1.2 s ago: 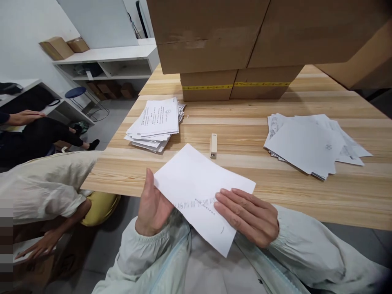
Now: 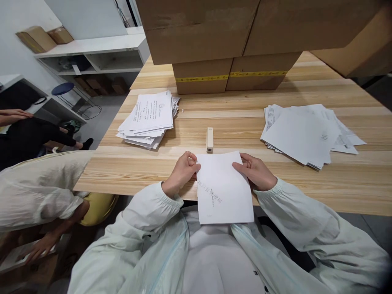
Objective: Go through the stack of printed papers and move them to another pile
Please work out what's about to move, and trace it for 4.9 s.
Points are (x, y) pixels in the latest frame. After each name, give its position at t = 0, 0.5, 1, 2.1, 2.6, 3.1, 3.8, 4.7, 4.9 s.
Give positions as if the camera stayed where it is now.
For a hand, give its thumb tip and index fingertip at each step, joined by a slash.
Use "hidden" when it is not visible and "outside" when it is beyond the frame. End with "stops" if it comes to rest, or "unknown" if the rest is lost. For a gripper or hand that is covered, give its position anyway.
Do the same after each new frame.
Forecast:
white paper set with faint print: (223, 187) (227, 179) (225, 181) (224, 184) (220, 175) (256, 157) (300, 135) stops
left hand: (202, 166)/(196, 160) (210, 160)/(202, 154) (210, 160)/(203, 154) (208, 160)/(202, 156) (196, 167)/(188, 171) (163, 133)/(159, 131) (166, 128)/(162, 119) (146, 122)/(151, 112) unknown
right hand: (230, 164)/(230, 157) (237, 156)/(239, 150) (234, 119)/(230, 118) (198, 120)/(197, 121) (246, 179)/(231, 173) unknown

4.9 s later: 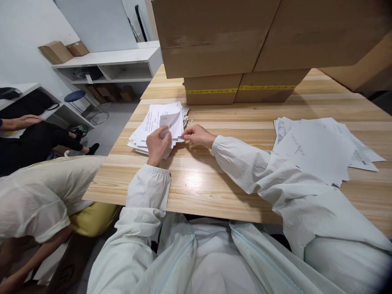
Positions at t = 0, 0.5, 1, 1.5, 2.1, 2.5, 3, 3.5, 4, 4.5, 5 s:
printed paper set with round logo: (162, 120) (162, 120) (162, 120) (203, 148) (250, 176) (253, 179) (257, 180) (255, 217) (251, 205) (251, 200) (252, 202)
right hand: (184, 138)/(181, 139) (183, 134)/(178, 131) (182, 135)/(179, 135) unknown

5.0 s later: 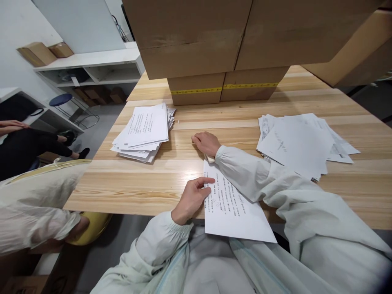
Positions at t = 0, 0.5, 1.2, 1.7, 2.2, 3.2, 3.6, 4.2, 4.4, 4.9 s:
printed paper set with round logo: (235, 202) (234, 201) (228, 201) (224, 210) (294, 146) (290, 147) stops
left hand: (213, 191)/(216, 183) (213, 190)/(215, 183) (207, 194)/(207, 186) (198, 208)/(209, 207) (155, 140)/(151, 134) (156, 143)/(154, 137) (144, 135)/(142, 129) (153, 136)/(155, 134) stops
right hand: (193, 136)/(194, 143) (195, 137)/(195, 143) (198, 139)/(197, 132) (241, 195)/(233, 196) (309, 144)/(316, 144) (170, 136)/(166, 136) (170, 138)/(168, 138) (164, 134)/(163, 136) (163, 132)/(162, 136) (164, 132)/(166, 139)

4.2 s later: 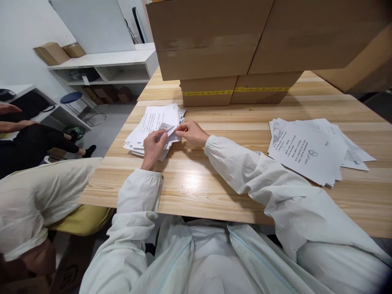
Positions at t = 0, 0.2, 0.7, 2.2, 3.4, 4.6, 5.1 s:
right hand: (176, 133)/(175, 135) (176, 131)/(174, 135) (176, 131)/(179, 138) (177, 135)/(179, 131) (166, 131)/(172, 134) (166, 133)/(170, 135) (170, 136)/(173, 137)

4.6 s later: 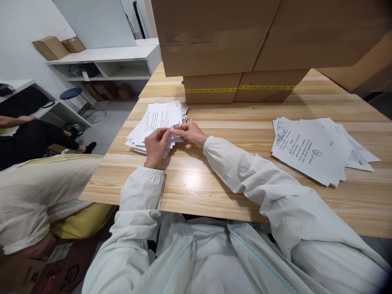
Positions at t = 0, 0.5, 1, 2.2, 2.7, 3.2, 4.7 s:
paper set with lines of black text: (159, 120) (159, 120) (159, 120) (238, 149) (256, 183) (240, 183) (257, 198)
left hand: (170, 131)/(170, 131) (162, 128)/(163, 130) (170, 131)/(165, 131) (213, 209)/(197, 183) (209, 189)/(216, 188) (214, 198)/(215, 198) (234, 192)/(237, 186)
right hand: (169, 131)/(172, 132) (173, 133)/(175, 135) (170, 130)/(172, 132) (247, 164)/(242, 153) (277, 182)/(277, 176) (273, 184)/(266, 181) (244, 158)/(245, 159)

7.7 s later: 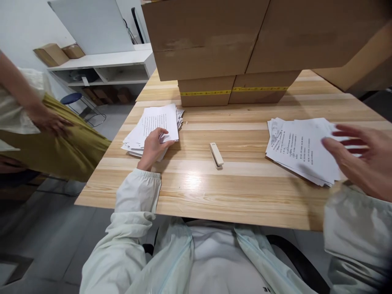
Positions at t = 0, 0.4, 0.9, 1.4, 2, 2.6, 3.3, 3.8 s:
left hand: (172, 142)/(167, 135) (170, 142)/(167, 135) (159, 134)/(160, 135) (155, 136)/(162, 134) (162, 139)/(165, 135) (164, 138)/(165, 135) stops
right hand: (318, 139)/(314, 127) (187, 139)/(184, 139) (180, 135)/(177, 130) (176, 142)/(176, 133) stops

